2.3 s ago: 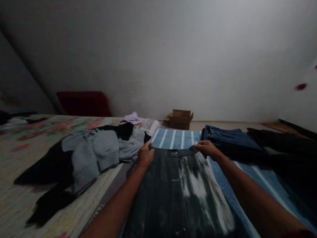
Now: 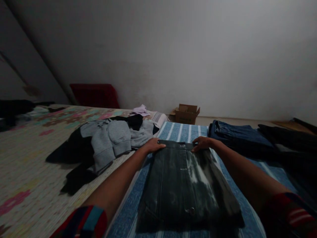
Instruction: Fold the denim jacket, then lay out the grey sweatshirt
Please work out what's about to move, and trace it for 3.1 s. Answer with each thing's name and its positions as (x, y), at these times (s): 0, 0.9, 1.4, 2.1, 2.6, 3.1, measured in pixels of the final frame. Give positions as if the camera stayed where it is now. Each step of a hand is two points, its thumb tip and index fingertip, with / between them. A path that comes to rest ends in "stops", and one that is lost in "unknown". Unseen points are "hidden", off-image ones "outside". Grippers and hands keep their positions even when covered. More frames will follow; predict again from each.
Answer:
dark green tie-dye denim jacket: (186, 182) (188, 179) (212, 230) (204, 231) (206, 228) (207, 227)
left hand: (166, 146)/(162, 146) (171, 138)/(168, 135) outside (174, 167)/(168, 163) (194, 167)/(184, 167) (193, 170)/(187, 169)
right hand: (193, 152)/(193, 146) (200, 142)/(197, 133) (279, 227)/(259, 222) unknown

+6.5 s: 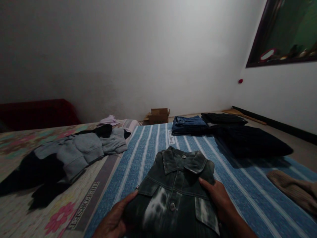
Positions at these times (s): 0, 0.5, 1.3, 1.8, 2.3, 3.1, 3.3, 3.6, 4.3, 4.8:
dark green tie-dye denim jacket: (173, 195) (173, 177) (174, 183) stops
left hand: (140, 194)/(141, 193) (142, 189)/(143, 180) (144, 199)/(140, 186) (188, 199)/(188, 175) (189, 201)/(190, 178) (191, 199)/(190, 179) (191, 199)/(190, 179) (192, 200)/(190, 179) (192, 201)/(189, 178) (192, 199)/(183, 176)
right hand: (198, 178)/(198, 179) (192, 155)/(193, 152) (191, 154)/(195, 158) (191, 147)/(192, 152) (191, 150)/(193, 150) (185, 147)/(183, 147) (171, 156)/(172, 153) (173, 163)/(173, 161) stops

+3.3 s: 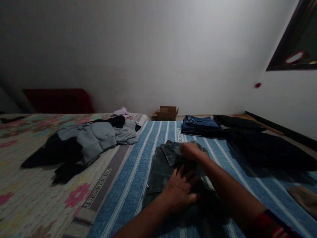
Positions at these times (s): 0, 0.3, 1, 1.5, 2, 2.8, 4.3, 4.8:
left hand: (201, 199)/(200, 179) (201, 199)/(199, 178) (201, 200)/(199, 177) (201, 198)/(192, 174) (202, 199)/(191, 176) (204, 201)/(193, 176) (198, 179)/(192, 167) (196, 180)/(195, 167)
right hand: (180, 153)/(181, 150) (181, 160)/(182, 158) (182, 162)/(184, 160) (182, 161)/(183, 159) (185, 156)/(182, 156) (187, 159)/(185, 163) (185, 161)/(187, 165) (175, 164)/(174, 162)

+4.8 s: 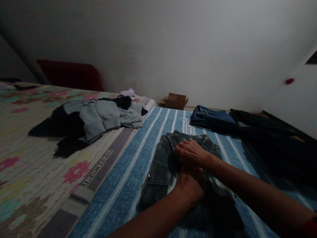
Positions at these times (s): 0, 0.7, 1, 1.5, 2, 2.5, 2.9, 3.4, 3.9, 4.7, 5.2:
dark green tie-dye denim jacket: (188, 180) (188, 180) (188, 180) (187, 180) (186, 178) (186, 174) stops
left hand: (202, 177)/(202, 163) (204, 175)/(197, 160) (205, 175)/(197, 161) (205, 175)/(197, 158) (204, 174)/(197, 159) (202, 173)/(196, 161) (200, 171)/(196, 166) (192, 168)/(195, 166) (195, 152)/(192, 144) (193, 154)/(195, 149) (193, 156)/(197, 153)
right hand: (179, 156)/(179, 153) (193, 147)/(186, 146) (191, 150)/(188, 150) (187, 148)/(188, 152) (186, 154)/(182, 142) (205, 139)/(200, 134) (209, 144)/(200, 141) (197, 167)/(196, 170) (196, 171)/(189, 168) (208, 147)/(199, 145) (206, 146)/(200, 146)

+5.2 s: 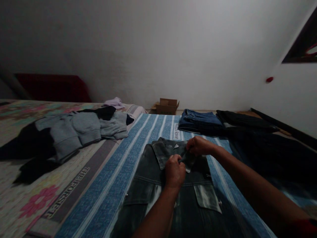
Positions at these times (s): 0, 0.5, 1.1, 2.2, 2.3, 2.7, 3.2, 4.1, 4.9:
left hand: (179, 165)/(183, 162) (179, 165)/(184, 159) (180, 165)/(183, 154) stops
right hand: (193, 153)/(187, 154) (189, 159)/(182, 160) (187, 158)/(184, 157) (188, 159)/(186, 161) (187, 158)/(185, 161) (187, 156)/(183, 160) (186, 155)/(181, 160) (189, 156)/(182, 146) (186, 158)/(183, 159)

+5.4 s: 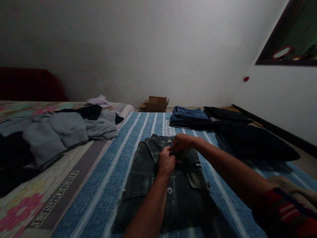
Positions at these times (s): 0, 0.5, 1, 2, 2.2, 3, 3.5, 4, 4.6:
dark green tie-dye denim jacket: (167, 179) (167, 178) (167, 179) (169, 175) (168, 177) (166, 174) (173, 174) (169, 177) (171, 176)
left hand: (174, 158)/(175, 148) (165, 153)/(164, 145) (158, 156)/(160, 150) (162, 185)/(153, 169) (163, 185)/(154, 168) (195, 175)/(204, 177) (201, 174)/(208, 182) (201, 182)/(207, 189) (202, 181)/(210, 185)
right hand: (178, 152)/(177, 153) (182, 156)/(179, 156) (182, 167)/(181, 170) (163, 204)/(166, 181) (163, 205)/(166, 181) (212, 201)/(211, 198) (211, 200)/(207, 204) (207, 202)/(205, 207) (207, 203)/(208, 210)

